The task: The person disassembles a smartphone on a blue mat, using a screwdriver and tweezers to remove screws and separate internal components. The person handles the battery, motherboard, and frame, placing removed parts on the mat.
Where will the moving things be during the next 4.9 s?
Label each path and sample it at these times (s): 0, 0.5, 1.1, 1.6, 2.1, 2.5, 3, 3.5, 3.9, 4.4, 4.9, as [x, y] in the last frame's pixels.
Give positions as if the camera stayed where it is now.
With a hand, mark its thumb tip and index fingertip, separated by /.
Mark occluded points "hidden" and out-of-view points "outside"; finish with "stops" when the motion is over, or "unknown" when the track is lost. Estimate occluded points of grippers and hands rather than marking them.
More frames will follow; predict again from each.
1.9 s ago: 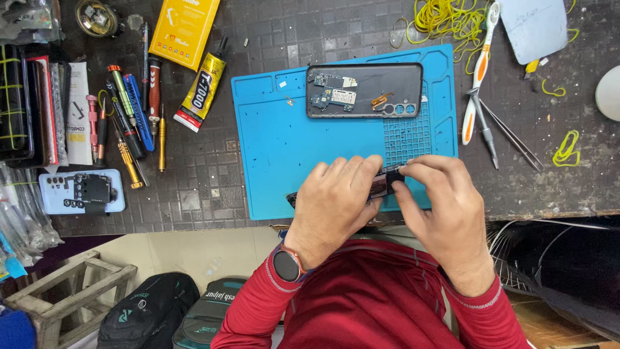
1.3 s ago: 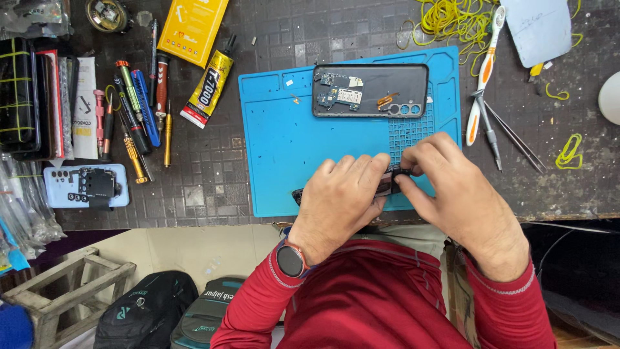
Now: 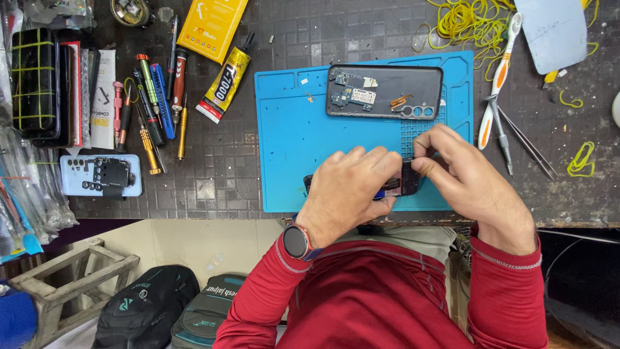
small black speaker cover: [410, 178] [412, 176] [412, 180] [412, 183] [418, 183] [434, 177] [537, 138] [542, 127] stops
silver precision screwdriver: [501, 134] [501, 134] [501, 134] [501, 134] [501, 134] [501, 134] [501, 134] [505, 134] [565, 117] [390, 113] [380, 111]
left hand: [391, 195]/[388, 172] [389, 197]/[392, 160] [396, 197]/[395, 151] [394, 198]/[393, 156] [392, 197]/[390, 156] [391, 198]/[390, 152] [395, 199]/[391, 150] [395, 199]/[391, 149] [395, 201]/[390, 151] [395, 202]/[383, 155] [394, 201]/[380, 151]
right hand: [417, 163]/[420, 159] [415, 155]/[422, 151] [405, 144]/[415, 143] [410, 145]/[413, 149] [425, 146]/[423, 152] [440, 161]/[451, 145] [573, 121]/[595, 124] [494, 147]/[507, 144] [552, 159]/[558, 147] [383, 120]/[390, 107] [375, 116]/[383, 106]

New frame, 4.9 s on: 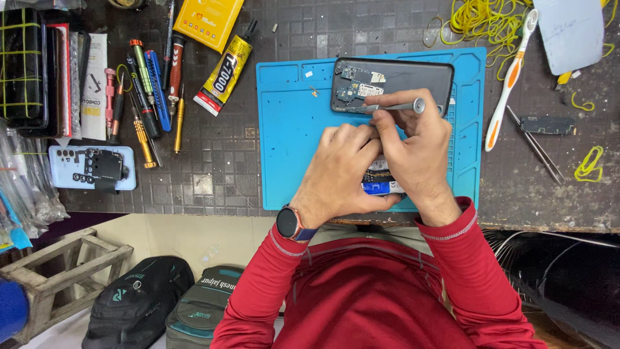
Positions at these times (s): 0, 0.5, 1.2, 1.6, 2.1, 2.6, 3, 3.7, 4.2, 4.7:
silver precision screwdriver: [387, 107] [431, 94] [484, 95] [539, 147] [514, 152] [500, 152] [493, 150] [496, 151] [489, 160] [452, 152]
left hand: [395, 198]/[382, 147] [401, 180]/[388, 137] [389, 134]/[387, 111] [392, 179]/[419, 158] [393, 167]/[416, 155] [392, 164]/[417, 155] stops
right hand: [378, 110]/[387, 100] [413, 92]/[426, 82] [452, 96]/[495, 74] [468, 153]/[538, 134] [460, 166]/[523, 146] [454, 167]/[512, 146] [454, 167]/[510, 147] [452, 170]/[511, 154] [436, 181]/[488, 173] [426, 175]/[443, 158]

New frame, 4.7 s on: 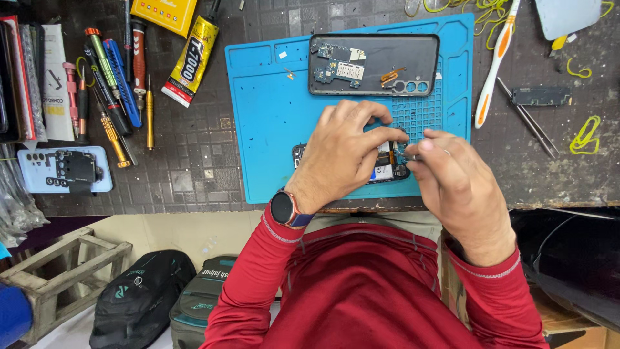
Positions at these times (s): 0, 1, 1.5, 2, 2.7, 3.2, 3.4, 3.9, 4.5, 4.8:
small black speaker cover: [542, 96] [542, 96] [542, 96] [542, 96] [542, 96] [542, 96] [542, 96] [542, 96] [544, 104] [520, 113]
silver precision screwdriver: [417, 155] [406, 155] [411, 159] [420, 155] [412, 156] [479, 138] [514, 79] [469, 29] [457, 31] [457, 31]
left hand: [375, 148]/[402, 137] [375, 148]/[399, 136] [376, 148]/[401, 138] [375, 149]/[402, 138] [374, 148]/[400, 139] [371, 147]/[399, 113] [371, 146]/[400, 119] [377, 146]/[403, 140] [374, 146]/[402, 116] [400, 188]/[393, 112]
right hand: [413, 160]/[428, 144] [409, 163]/[416, 151] [411, 160]/[419, 140] [413, 158]/[433, 138] [413, 159]/[423, 140] [456, 142]/[540, 117] [487, 95]/[582, 37] [452, 40]/outside [528, 106]/[543, 93] [507, 124]/[535, 98]

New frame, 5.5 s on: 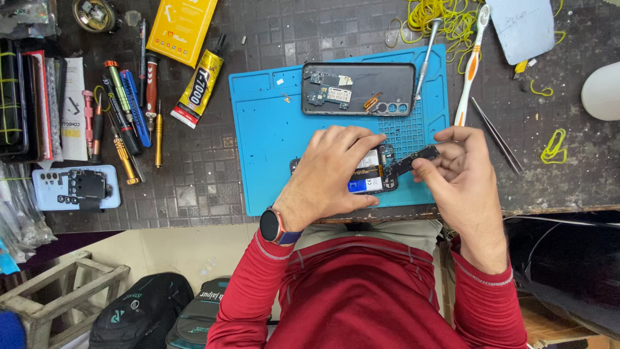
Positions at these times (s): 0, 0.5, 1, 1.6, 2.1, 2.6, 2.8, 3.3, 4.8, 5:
opened smartphone body with battery: [344, 174] [345, 171] [377, 156] [385, 189] [371, 189] [372, 187] [374, 187] [396, 176] [416, 194] [415, 196]
small black speaker cover: [413, 161] [423, 160] [452, 190] [439, 197] [404, 169] [380, 145] [383, 146] [402, 157] [420, 191] [421, 198]
left hand: [372, 203]/[380, 136] [375, 198]/[381, 135] [404, 170]/[375, 123] [392, 135]/[402, 118] [330, 115]/[396, 132] [357, 127]/[394, 135] [360, 132]/[393, 137] [375, 158]/[408, 142] [393, 199]/[408, 174] [389, 201]/[402, 184]
right hand: [419, 158]/[436, 135] [421, 165]/[435, 156] [457, 192]/[473, 181] [421, 205]/[449, 185] [399, 181]/[414, 154] [387, 159]/[384, 130] [390, 159]/[389, 132] [431, 162]/[442, 150] [446, 201]/[458, 185] [447, 208]/[459, 190]

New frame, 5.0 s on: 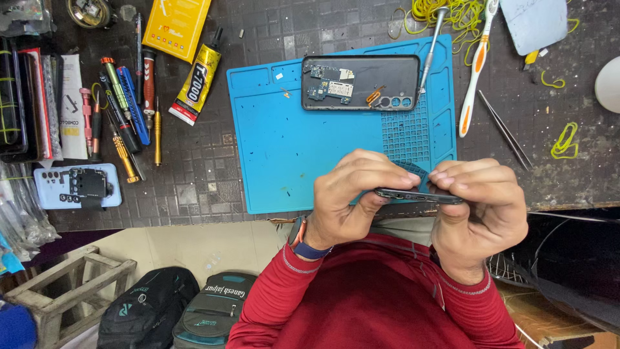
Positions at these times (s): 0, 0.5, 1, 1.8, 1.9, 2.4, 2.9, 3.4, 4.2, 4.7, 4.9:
opened smartphone body with battery: [415, 194] [410, 194] [420, 189] [389, 223] [389, 227] [406, 250] [415, 213] [426, 229] [355, 168] [349, 165] [353, 163]
small black speaker cover: [419, 198] [416, 200] [424, 190] [422, 173] [422, 173] [431, 177] [445, 198] [450, 219] [399, 158] stops
left hand: [387, 200]/[402, 181] [391, 203]/[399, 182] [402, 192]/[404, 164] [400, 164]/[398, 169] [400, 163]/[400, 170] [397, 164]/[413, 177] [409, 226]/[419, 195] [428, 245]/[435, 210] [374, 156]/[380, 134] [373, 158]/[378, 133] [376, 158]/[382, 137]
right hand: [447, 207]/[460, 187] [416, 203]/[442, 184] [426, 195]/[449, 179] [432, 174]/[441, 171] [434, 176]/[442, 173] [451, 177]/[460, 175] [452, 200]/[462, 183] [448, 234]/[436, 208] [402, 158]/[425, 126] [430, 294]/[462, 276] [434, 320]/[463, 308]

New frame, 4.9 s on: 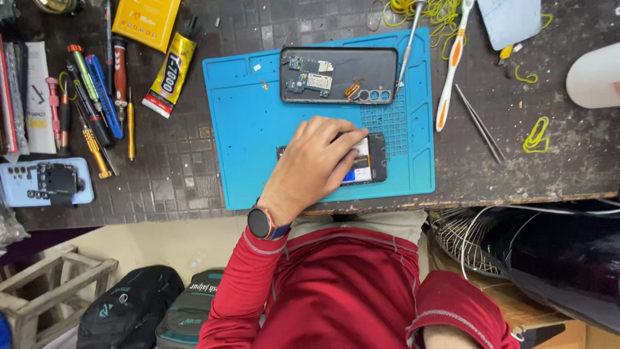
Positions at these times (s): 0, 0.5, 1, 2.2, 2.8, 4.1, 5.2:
silver precision screwdriver: [410, 46] [410, 46] [410, 46] [419, 34] [456, 14] [432, 26] [449, 16]
metal tweezers: [479, 124] [479, 124] [475, 126] [348, 147] [347, 147] [363, 80] [341, 68]
left hand: [355, 156]/[361, 135] [359, 162]/[363, 138] [363, 166]/[370, 151] [357, 154]/[366, 148] [358, 154]/[366, 150] [360, 92]/[349, 91] [336, 74]/[325, 77]
right hand: [412, 316]/[439, 303] [444, 237]/[468, 238] [481, 148]/[487, 144] [423, 35]/[432, 46] [471, 25]/[470, 15] [444, 36]/[445, 33] [461, 18]/[458, 15]

